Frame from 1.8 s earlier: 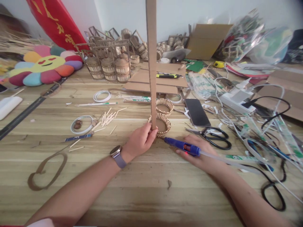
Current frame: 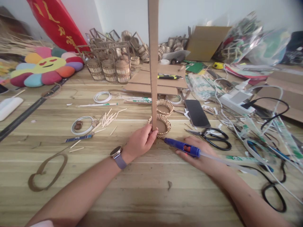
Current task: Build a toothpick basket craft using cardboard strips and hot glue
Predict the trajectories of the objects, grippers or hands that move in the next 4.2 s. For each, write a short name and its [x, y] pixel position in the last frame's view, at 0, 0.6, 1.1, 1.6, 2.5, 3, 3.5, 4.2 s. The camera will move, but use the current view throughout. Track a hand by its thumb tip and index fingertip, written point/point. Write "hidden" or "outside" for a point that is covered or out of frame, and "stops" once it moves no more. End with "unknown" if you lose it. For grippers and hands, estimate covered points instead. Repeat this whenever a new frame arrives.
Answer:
blue hot glue gun: [185, 148] [188, 146] [188, 147] [189, 146] [190, 146] stops
right hand: [178, 149]/[180, 150] [179, 148]/[183, 150] [179, 148]/[183, 151] [180, 148]/[182, 149] [181, 148]/[186, 151] [181, 147]/[192, 153] stops

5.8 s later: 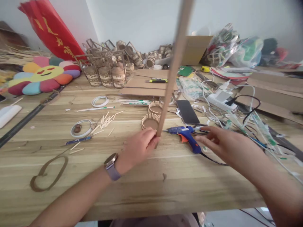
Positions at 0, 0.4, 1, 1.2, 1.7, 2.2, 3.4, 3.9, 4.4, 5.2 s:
long cardboard strip: [174, 68] [213, 92] [193, 72] [185, 74] [175, 70] [178, 73] [178, 74] [177, 72] [175, 70] [175, 71]
left hand: [159, 137]/[157, 143] [158, 148]/[156, 133] [157, 141]/[152, 136] [157, 139]/[153, 136] [156, 136]/[153, 136] [157, 135]/[153, 136] [156, 136]/[152, 137] [154, 139]/[150, 135] [156, 137]/[153, 136] [154, 139]/[152, 137]
right hand: [191, 139]/[191, 133] [170, 130]/[168, 132] [162, 123]/[160, 124] [161, 122]/[159, 123] [159, 120]/[157, 121] [158, 130]/[156, 131] [155, 131]/[155, 132] [157, 131]/[156, 130] [156, 130]/[158, 132] [161, 122]/[160, 125]

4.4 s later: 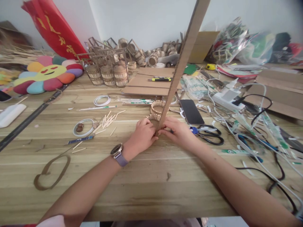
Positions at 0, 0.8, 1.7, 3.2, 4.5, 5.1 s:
long cardboard strip: [180, 68] [180, 69] [175, 75] stops
blue hot glue gun: [193, 131] [193, 131] [193, 131] [193, 131] [193, 131] [188, 135]
round toothpick basket: [154, 122] [155, 125] [154, 131] stops
round toothpick basket: [158, 108] [158, 108] [156, 115] [158, 109] [171, 107] [170, 102]
left hand: [158, 138]/[156, 136] [157, 140]/[154, 138] [137, 111]/[139, 113] [159, 113]/[163, 113] [166, 121]/[164, 116] [167, 111]/[163, 112]
right hand: [159, 130]/[161, 133] [164, 123]/[163, 126] [168, 123]/[163, 125] [165, 113]/[159, 116] [172, 103]/[169, 105] [189, 145]/[191, 141]

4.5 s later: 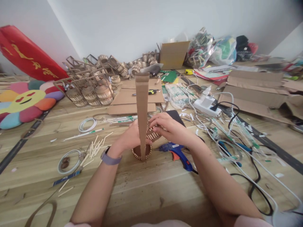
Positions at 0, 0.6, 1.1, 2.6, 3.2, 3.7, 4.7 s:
blue hot glue gun: [177, 151] [176, 148] [193, 144] [182, 143] [188, 142] [188, 144] [186, 145]
left hand: [152, 142]/[149, 137] [151, 132]/[148, 134] [154, 135]/[150, 136] [158, 138]/[154, 138] stops
right hand: [153, 127]/[151, 129] [179, 158]/[180, 153] [184, 154]/[184, 152] [168, 146]/[166, 144] [174, 145]/[172, 143] [180, 147]/[179, 152] [178, 149]/[179, 155]

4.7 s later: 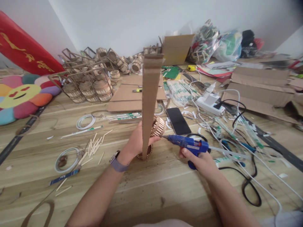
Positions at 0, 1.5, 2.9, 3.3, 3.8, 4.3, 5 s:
blue hot glue gun: [189, 144] [190, 148] [195, 148] [195, 148] [194, 148] [193, 149] [191, 149]
left hand: [158, 137]/[154, 135] [160, 141]/[158, 132] [160, 141]/[154, 138] [158, 139]/[156, 136] [159, 140]/[153, 136] [152, 138]/[151, 135] [152, 137]/[151, 141]

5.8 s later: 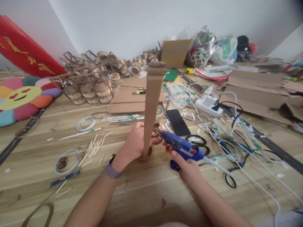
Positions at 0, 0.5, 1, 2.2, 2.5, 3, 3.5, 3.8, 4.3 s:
right hand: [169, 151]/[166, 149] [168, 148]/[167, 148] [169, 146]/[166, 145] [178, 148]/[175, 154] [177, 148]/[174, 155] [178, 148]/[177, 155] stops

